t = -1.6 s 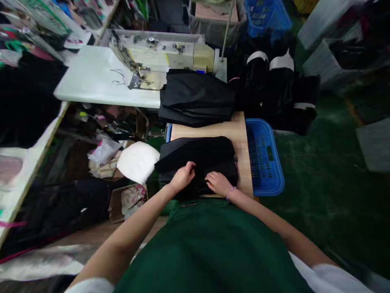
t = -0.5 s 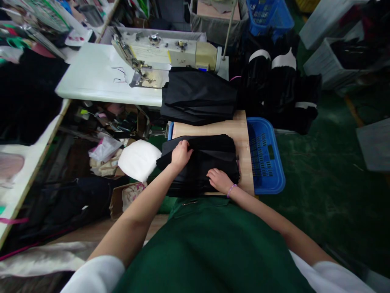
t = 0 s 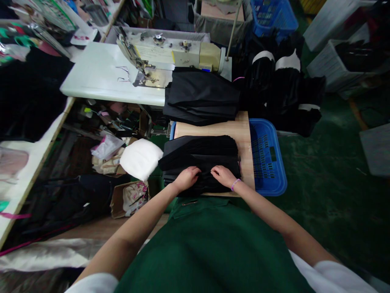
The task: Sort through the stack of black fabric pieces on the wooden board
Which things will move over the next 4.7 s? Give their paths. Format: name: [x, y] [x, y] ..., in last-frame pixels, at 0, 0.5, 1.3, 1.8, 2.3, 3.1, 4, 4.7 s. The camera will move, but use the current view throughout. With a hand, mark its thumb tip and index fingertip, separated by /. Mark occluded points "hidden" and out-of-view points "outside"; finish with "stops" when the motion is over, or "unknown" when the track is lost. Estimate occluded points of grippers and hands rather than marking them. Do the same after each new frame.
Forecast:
left hand: [196, 176]/[201, 173] [200, 167]/[200, 167] [196, 169]/[201, 169] [199, 164]/[204, 162] [200, 156]/[197, 156] [197, 166]/[199, 167] [203, 175]/[200, 163] [196, 159]/[196, 161]
right hand: [212, 172]/[211, 174] [208, 179]/[208, 177] [213, 170]/[211, 167] [213, 165]/[213, 163] [209, 174]/[209, 175] [212, 165]/[211, 165] [207, 162]/[205, 161] [205, 158]/[206, 158]

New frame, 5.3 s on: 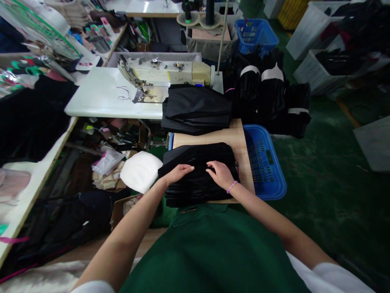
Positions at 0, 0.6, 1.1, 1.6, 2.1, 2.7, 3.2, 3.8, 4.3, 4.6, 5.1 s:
left hand: [195, 168]/[190, 175] [196, 174]/[196, 173] [194, 158]/[194, 160] [189, 155]/[184, 155] [192, 178]/[199, 171] [195, 174]/[196, 167] [194, 155]/[190, 161] [192, 167]/[194, 165] [193, 166]/[194, 166] [190, 161]/[193, 161] [195, 169]/[192, 173]
right hand: [207, 169]/[206, 166] [205, 171]/[205, 173] [204, 168]/[204, 169] [204, 176]/[204, 172] [208, 169]/[206, 170] [208, 165]/[205, 164] [205, 174]/[203, 174] [205, 164]/[203, 164] [203, 175]/[202, 176] [204, 177]/[203, 178] [206, 190]/[208, 192]

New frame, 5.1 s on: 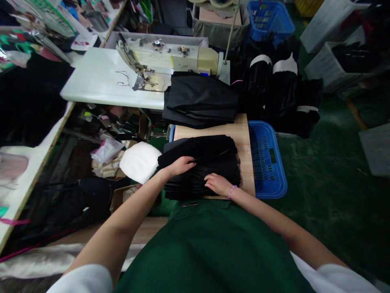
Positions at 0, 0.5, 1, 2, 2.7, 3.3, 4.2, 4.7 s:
left hand: [195, 164]/[192, 168] [195, 164]/[194, 167] [196, 172]/[199, 174] [191, 144]/[191, 141] [196, 173]/[199, 173] [198, 173]/[199, 174] [191, 149]/[192, 146] [199, 173]/[198, 167]
right hand: [205, 185]/[207, 188] [205, 180]/[204, 181] [207, 176]/[205, 175] [207, 184]/[207, 182] [211, 174]/[208, 172] [210, 178]/[209, 180] [208, 170]/[206, 167] [208, 159]/[207, 160]

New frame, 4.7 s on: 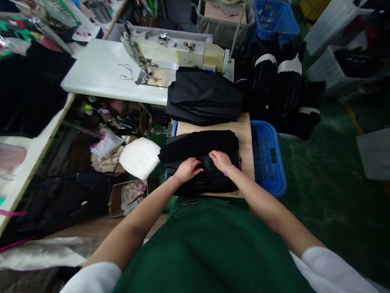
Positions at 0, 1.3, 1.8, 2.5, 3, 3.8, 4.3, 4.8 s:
left hand: [201, 170]/[200, 164] [203, 172]/[203, 164] [197, 150]/[199, 147] [200, 176]/[203, 174] [198, 173]/[200, 173] [205, 179]/[202, 181] [204, 179]/[203, 180] [195, 177]/[202, 174]
right hand: [210, 156]/[209, 157] [213, 170]/[210, 171] [216, 165]/[213, 161] [213, 172]/[212, 173] [208, 187]/[208, 186] [209, 181]/[208, 179] [211, 178]/[207, 179] [212, 176]/[207, 167]

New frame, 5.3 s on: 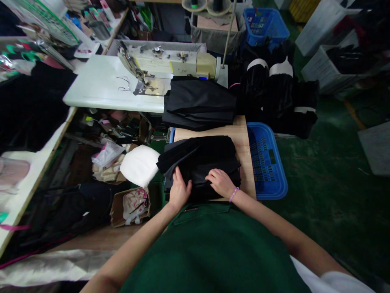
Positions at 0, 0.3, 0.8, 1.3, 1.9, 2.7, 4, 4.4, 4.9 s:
left hand: [189, 179]/[176, 165] [184, 166]/[181, 155] [194, 168]/[198, 162] [201, 191]/[203, 191] [195, 186]/[200, 187] [195, 161]/[199, 160] [200, 187]/[202, 187] [202, 182]/[201, 186] [201, 174]/[202, 172]
right hand: [210, 180]/[206, 181] [201, 156]/[201, 156] [204, 186]/[206, 185] [208, 187]/[209, 189] [208, 193]/[209, 194] [221, 177]/[218, 169] [211, 185]/[211, 187] [209, 188]/[208, 188] [215, 180]/[215, 174]

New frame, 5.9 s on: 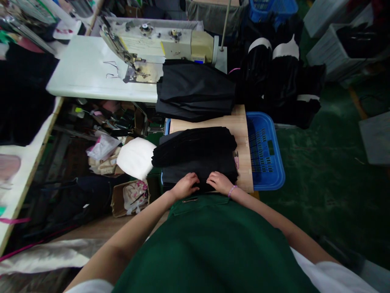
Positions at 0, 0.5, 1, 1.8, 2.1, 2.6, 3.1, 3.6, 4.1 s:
left hand: [199, 188]/[200, 184] [200, 184]/[200, 183] [194, 171]/[192, 170] [202, 179]/[200, 181] [199, 178]/[201, 178] [185, 150]/[189, 148] [197, 162]/[197, 161] [195, 173]/[197, 172] [198, 182]/[200, 180]

